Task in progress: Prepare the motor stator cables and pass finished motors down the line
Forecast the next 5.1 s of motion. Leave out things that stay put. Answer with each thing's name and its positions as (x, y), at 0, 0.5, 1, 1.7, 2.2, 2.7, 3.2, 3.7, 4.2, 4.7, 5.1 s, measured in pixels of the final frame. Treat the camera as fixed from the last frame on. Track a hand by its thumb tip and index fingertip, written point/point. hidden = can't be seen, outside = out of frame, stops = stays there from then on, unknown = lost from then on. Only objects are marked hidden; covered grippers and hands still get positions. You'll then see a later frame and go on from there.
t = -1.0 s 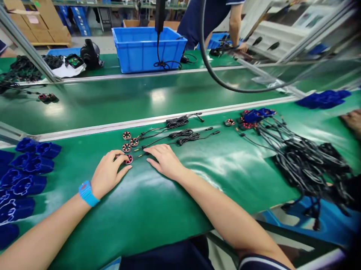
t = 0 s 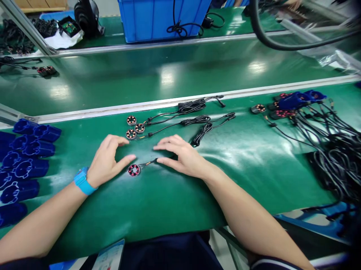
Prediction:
copper stator with black cable: (131, 134) (126, 147) (128, 152) (130, 156) stops
copper stator with black cable: (139, 128) (139, 128) (139, 128) (139, 128) (139, 131) (134, 132) (135, 132) (137, 139) stops
copper stator with black cable: (131, 120) (131, 120) (131, 120) (131, 120) (131, 120) (131, 120) (131, 120) (131, 120) (133, 121) (130, 126) (132, 130)
left hand: (134, 156)/(129, 144) (130, 151)/(127, 149) (134, 156)/(127, 152) (138, 140)/(138, 130) (142, 136)/(138, 133) (140, 137)/(137, 137) (139, 140)/(138, 137) (138, 140)/(137, 139) (137, 126)/(139, 114) (136, 131)/(130, 130) (139, 142)/(130, 134)
right hand: (158, 157)/(153, 147) (159, 144)/(156, 144) (164, 147)/(160, 146) (162, 152)/(158, 145) (157, 129)/(151, 122) (158, 127)/(155, 126) (162, 129)/(161, 131) (159, 136)/(158, 137) (155, 135)/(151, 127) (158, 129)/(155, 128) (158, 130)/(155, 129)

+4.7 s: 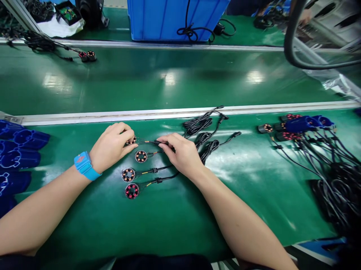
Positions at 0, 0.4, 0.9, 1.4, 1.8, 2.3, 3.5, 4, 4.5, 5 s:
red stator with black cable: (132, 191) (132, 191) (132, 191) (132, 191) (131, 193) (155, 145) hidden hidden hidden hidden
copper stator with black cable: (129, 175) (129, 175) (129, 175) (129, 175) (128, 181) (160, 141) hidden hidden hidden hidden
copper stator with black cable: (141, 156) (138, 157) (135, 156) (130, 160) (126, 163) (163, 135) hidden hidden hidden hidden
copper stator with black cable: (130, 140) (132, 144) (131, 145) (129, 152) (129, 160) (170, 132) hidden hidden hidden hidden
red stator with black cable: (83, 56) (83, 56) (83, 56) (83, 56) (83, 56) (83, 56) (83, 56) (83, 56) (142, 46) (136, 72)
copper stator with black cable: (91, 56) (91, 56) (91, 56) (91, 56) (91, 56) (91, 56) (91, 56) (91, 56) (148, 44) (140, 71)
left hand: (136, 144)/(130, 142) (139, 156)/(129, 147) (132, 153)/(128, 150) (127, 157)/(125, 151) (129, 177)/(133, 146) (152, 147)/(161, 123) (183, 224)/(198, 196) (189, 196)/(198, 191) unknown
right hand: (161, 143)/(157, 142) (161, 145)/(157, 142) (160, 145)/(156, 143) (190, 126)/(191, 119) (200, 174)/(196, 135) (227, 165)/(234, 146) (250, 111)/(268, 101) (157, 81)/(157, 72) (151, 64)/(152, 60) (152, 91)/(151, 89)

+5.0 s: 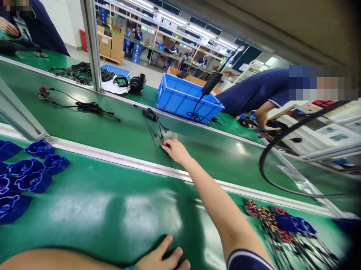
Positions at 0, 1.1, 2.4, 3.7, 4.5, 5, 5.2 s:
red stator with black cable: (164, 143) hidden (149, 195) (158, 179) (146, 200) stops
copper stator with black cable: (168, 145) hidden (138, 226) (138, 220) stops
left hand: outside/(185, 269) (161, 190)/(163, 185) (139, 229)/(138, 228) (159, 191)/(159, 182) (147, 210)/(144, 204) stops
right hand: (163, 147)/(163, 145) (164, 142)/(165, 136) (221, 217)/(217, 211) (203, 169)/(192, 158) (184, 211)/(183, 192) (159, 208)/(158, 205) (156, 206)/(155, 205)

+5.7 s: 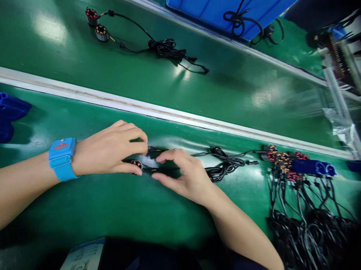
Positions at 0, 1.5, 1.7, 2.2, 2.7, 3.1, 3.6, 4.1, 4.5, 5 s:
copper stator with black cable: (135, 166) (135, 166) (135, 166) (135, 166) (135, 170) (140, 176) (139, 176) (132, 167) stops
copper stator with black cable: (102, 32) (102, 32) (102, 32) (102, 32) (102, 32) (102, 32) (102, 32) (102, 32) (102, 32) (196, 63)
left hand: (143, 171)/(140, 159) (142, 156)/(146, 146) (142, 154)/(148, 143) (137, 165)/(140, 154) (129, 171)/(124, 179) (134, 176)/(130, 186) (133, 175)/(131, 182) (128, 171)/(127, 174) (129, 173)/(126, 174) (130, 165)/(129, 173)
right hand: (154, 174)/(155, 160) (154, 161)/(153, 157) (159, 154)/(157, 154) (165, 168)/(155, 149) (150, 177)/(145, 173) (151, 179)/(145, 173) (152, 171)/(143, 169) (193, 145)/(183, 141) (205, 120)/(201, 118) (192, 68)/(204, 50)

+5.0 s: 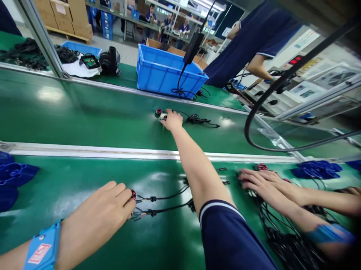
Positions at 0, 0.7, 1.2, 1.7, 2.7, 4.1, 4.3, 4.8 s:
red stator with black cable: (159, 113) (160, 116) (141, 139) (116, 169) (138, 161) (138, 161) (137, 160) (138, 165)
copper stator with black cable: (164, 118) (163, 120) (146, 144) (119, 181) (131, 175) (132, 179) stops
left hand: (125, 207)/(124, 215) (134, 193)/(127, 195) (119, 193)/(117, 183) (107, 196)/(119, 180) (133, 182)/(133, 170) (141, 168)/(140, 150) (138, 165)/(143, 149) (137, 168)/(145, 153)
right hand: (162, 121)/(166, 111) (163, 124)/(164, 119) (120, 192)/(118, 178) (175, 137)/(157, 127) (193, 180)/(186, 161) (154, 168)/(149, 152) (146, 169)/(142, 155) (148, 163)/(148, 167)

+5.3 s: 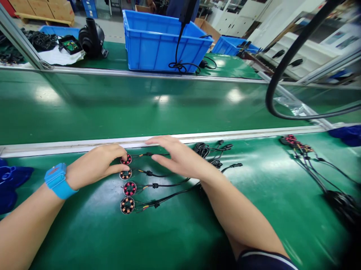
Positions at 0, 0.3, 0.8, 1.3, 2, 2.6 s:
red stator with black cable: (126, 159) (127, 161) (128, 165) (130, 166) (129, 165) (127, 165)
left hand: (129, 168)/(126, 162) (129, 172)/(125, 165) (131, 175)/(127, 168) (137, 169)/(135, 166) (137, 166)/(134, 166) (137, 166)/(135, 161)
right hand: (156, 157)/(148, 145) (197, 159)/(200, 158) (211, 164)/(211, 162) (200, 160)/(200, 157) (169, 159)/(167, 160) (170, 160)/(167, 159)

